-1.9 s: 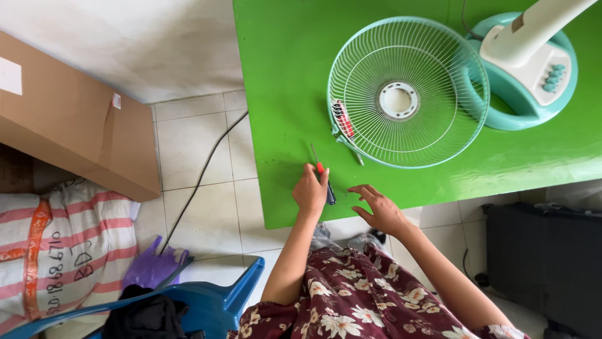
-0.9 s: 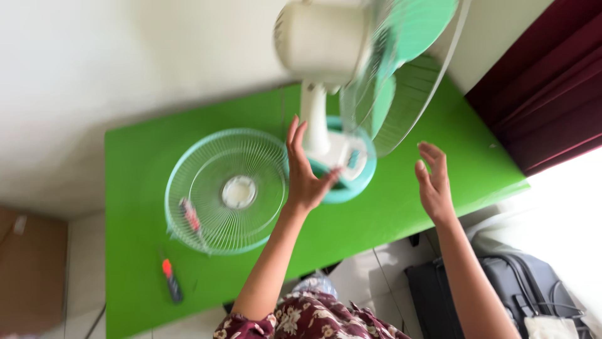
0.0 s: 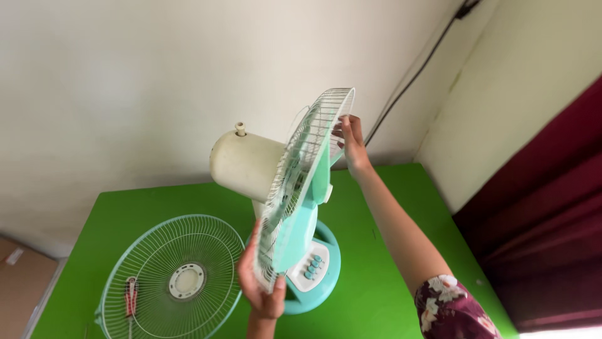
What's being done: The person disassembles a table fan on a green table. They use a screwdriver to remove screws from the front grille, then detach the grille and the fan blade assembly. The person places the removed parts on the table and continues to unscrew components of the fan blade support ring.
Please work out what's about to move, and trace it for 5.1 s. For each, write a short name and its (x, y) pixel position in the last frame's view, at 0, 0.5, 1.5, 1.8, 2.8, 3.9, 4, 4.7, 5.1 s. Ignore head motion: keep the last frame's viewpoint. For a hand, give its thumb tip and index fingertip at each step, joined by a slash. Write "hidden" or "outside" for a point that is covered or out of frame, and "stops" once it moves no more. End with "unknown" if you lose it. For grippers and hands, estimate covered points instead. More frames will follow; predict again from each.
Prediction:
teal and white table fan: (287, 231) (343, 205) (362, 183) (341, 185) stops
white wire fan grille: (181, 281) (181, 281) (181, 281) (181, 281) (181, 281) (212, 241) (220, 238) (186, 238) (186, 238)
teal plastic rim ring: (173, 282) (173, 282) (173, 282) (173, 282) (173, 282) (234, 241) (243, 238) (249, 236) (247, 200)
left hand: (282, 274)/(256, 240) (302, 214)/(292, 183) (289, 146)/(290, 131) (306, 188)/(292, 170) (163, 318)/(166, 308) (182, 271)/(185, 269) (194, 271)/(196, 270) (214, 257)/(206, 261) (180, 258)/(187, 251)
right hand: (346, 120)/(342, 118) (444, 120)/(450, 117) (464, 158)/(501, 135) (428, 200)/(457, 179) (209, 305)/(210, 286) (233, 310)/(234, 307) (246, 308)/(246, 306) (279, 289)/(278, 282) (267, 281)/(265, 278)

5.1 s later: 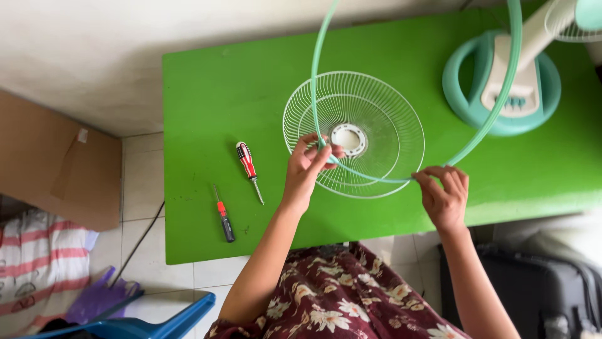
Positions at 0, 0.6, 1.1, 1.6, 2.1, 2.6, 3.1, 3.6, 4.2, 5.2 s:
screwdriver with dark handle and red collar: (223, 213) (223, 213) (223, 213) (223, 213) (223, 213) (223, 213) (223, 213) (223, 213) (240, 180) (177, 315)
white wire fan grille: (351, 137) (351, 139) (341, 130) (358, 109) stops
teal plastic rim ring: (414, 75) (257, 104) (236, 127) (256, 115) (246, 104) (157, 179) (181, 280) (179, 274) (141, 241) (210, 291)
left hand: (328, 149)/(326, 140) (311, 187)/(304, 149) (304, 174)/(296, 141) (331, 178)/(321, 145) (322, 183)/(307, 154) (238, 292)/(210, 263) (173, 311)/(133, 294) (205, 266)/(199, 256) (181, 241)/(180, 229) (204, 275)/(208, 252)
right hand: (418, 177)/(416, 174) (332, 207)/(326, 180) (352, 204)/(343, 181) (367, 180)/(358, 162) (363, 177)/(363, 151) (285, 240)/(280, 234) (256, 281)/(248, 280) (267, 215)/(270, 213) (273, 196)/(282, 187) (291, 313)/(300, 293)

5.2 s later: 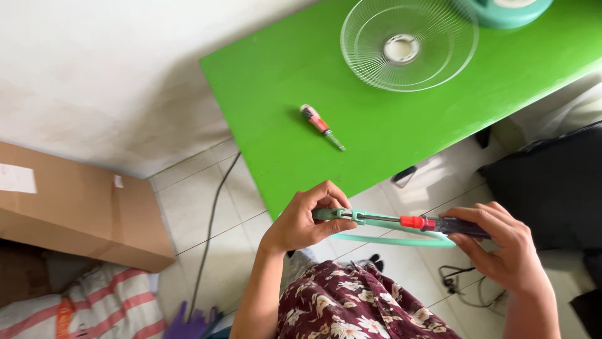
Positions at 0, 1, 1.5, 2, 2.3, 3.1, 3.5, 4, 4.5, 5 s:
screwdriver with dark handle and red collar: (421, 223) outside outside outside outside outside outside outside outside outside
teal plastic rim ring: (381, 230) (520, 238) (534, 134) (531, 100) (523, 88) (529, 81) (526, 80) (541, 74) outside outside
left hand: (353, 228)/(344, 207) (533, 249)/(523, 229) (555, 138)/(542, 125) (562, 94)/(540, 87) (570, 75)/(544, 72) (588, 66)/(563, 64) (575, 71)/(549, 68) (586, 67)/(561, 63) outside outside
right hand: (448, 236)/(452, 211) outside outside outside outside outside outside outside outside outside

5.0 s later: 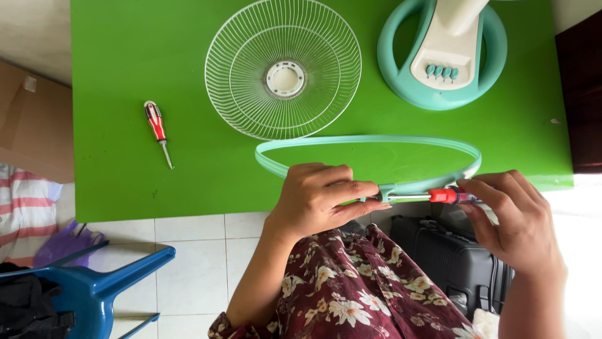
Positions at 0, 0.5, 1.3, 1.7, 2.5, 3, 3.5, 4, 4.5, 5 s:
screwdriver with dark handle and red collar: (448, 196) (445, 198) (439, 199) (436, 198) (442, 199) (448, 205) (450, 212) (455, 207) stops
teal plastic rim ring: (369, 165) (367, 166) (365, 163) (365, 164) (369, 165) (385, 166) (397, 163) (388, 164) (381, 163) (384, 159)
left hand: (382, 205)/(373, 192) (367, 200)/(370, 195) (364, 200)/(367, 199) (360, 200)/(365, 195) (370, 202)/(372, 198) (376, 208)/(379, 202) (381, 205)/(383, 197) (380, 206)/(381, 199) (376, 208)/(377, 202) (379, 205)/(380, 197)
right hand: (459, 199)/(466, 181) (455, 210)/(475, 186) (462, 203)/(462, 188) (459, 200)/(460, 187) (464, 205)/(472, 189) (467, 210)/(474, 195) (465, 225)/(476, 203) (476, 217)/(473, 196) (465, 219)/(467, 199) (468, 217)/(470, 205)

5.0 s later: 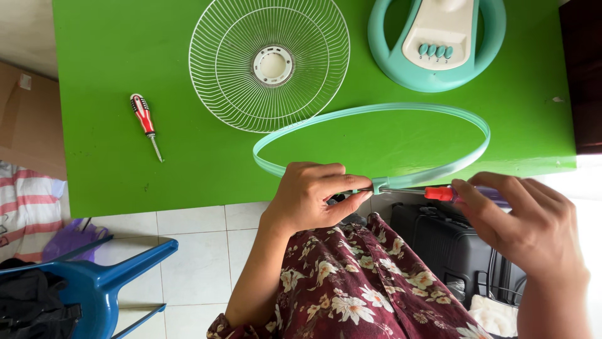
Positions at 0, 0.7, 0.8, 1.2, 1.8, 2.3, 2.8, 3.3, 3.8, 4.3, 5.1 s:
screwdriver with dark handle and red collar: (445, 193) (439, 188) (439, 185) (439, 184) (436, 194) (439, 201) (440, 209) (490, 178) (561, 155) (485, 134) (424, 154)
teal plastic rim ring: (372, 146) (369, 147) (367, 147) (368, 147) (371, 153) (373, 155) (379, 158) (359, 179) (457, 138) (457, 124) (469, 190)
left hand: (367, 193)/(368, 185) (360, 191)/(362, 184) (358, 192)/(361, 183) (359, 192)/(362, 184) (360, 199)/(359, 193) (361, 209)/(355, 204) (357, 205)/(353, 200) (384, 183)/(372, 172) (474, 220)/(494, 113) (411, 184)/(428, 127) (395, 173)/(400, 135)
right hand: (461, 202)/(463, 190) (460, 201)/(465, 176) (464, 194)/(463, 171) (468, 191)/(467, 165) (452, 196)/(465, 187) (462, 194)/(456, 187) (463, 207)/(453, 200) (469, 199)/(461, 173) (491, 180)/(517, 154) (438, 150)/(452, 119) (453, 140)/(455, 117)

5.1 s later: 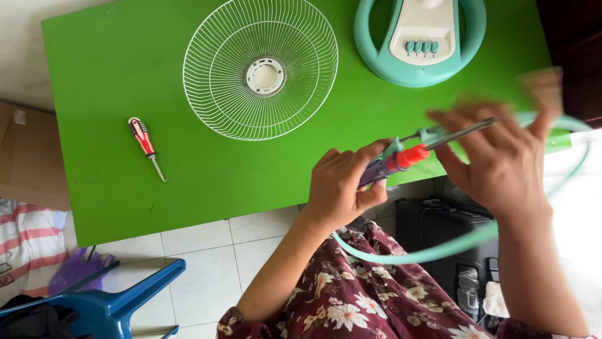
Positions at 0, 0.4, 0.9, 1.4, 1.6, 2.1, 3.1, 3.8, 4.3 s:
screwdriver with dark handle and red collar: (411, 156) (372, 168) (330, 181) (339, 183) (352, 186) (344, 204) (358, 201) (370, 198) (378, 198)
teal plastic rim ring: (458, 188) (447, 178) (425, 187) (489, 158) (436, 125) (416, 135) (379, 152) (380, 152) (386, 149)
left hand: (385, 177)/(386, 139) (369, 180)/(369, 150) (319, 186)/(311, 177) (336, 195)/(316, 171) (343, 199)/(339, 174) (328, 210)/(331, 188) (343, 208)/(341, 185) (348, 206)/(351, 182) (360, 207)/(361, 182)
right hand: (439, 139)/(439, 116) (420, 173)/(422, 143) (435, 187)/(427, 162) (458, 194)/(457, 164) (428, 195)/(418, 174) (437, 205)/(435, 183) (461, 203)/(459, 189) (461, 201)/(458, 180) (454, 204)/(451, 182)

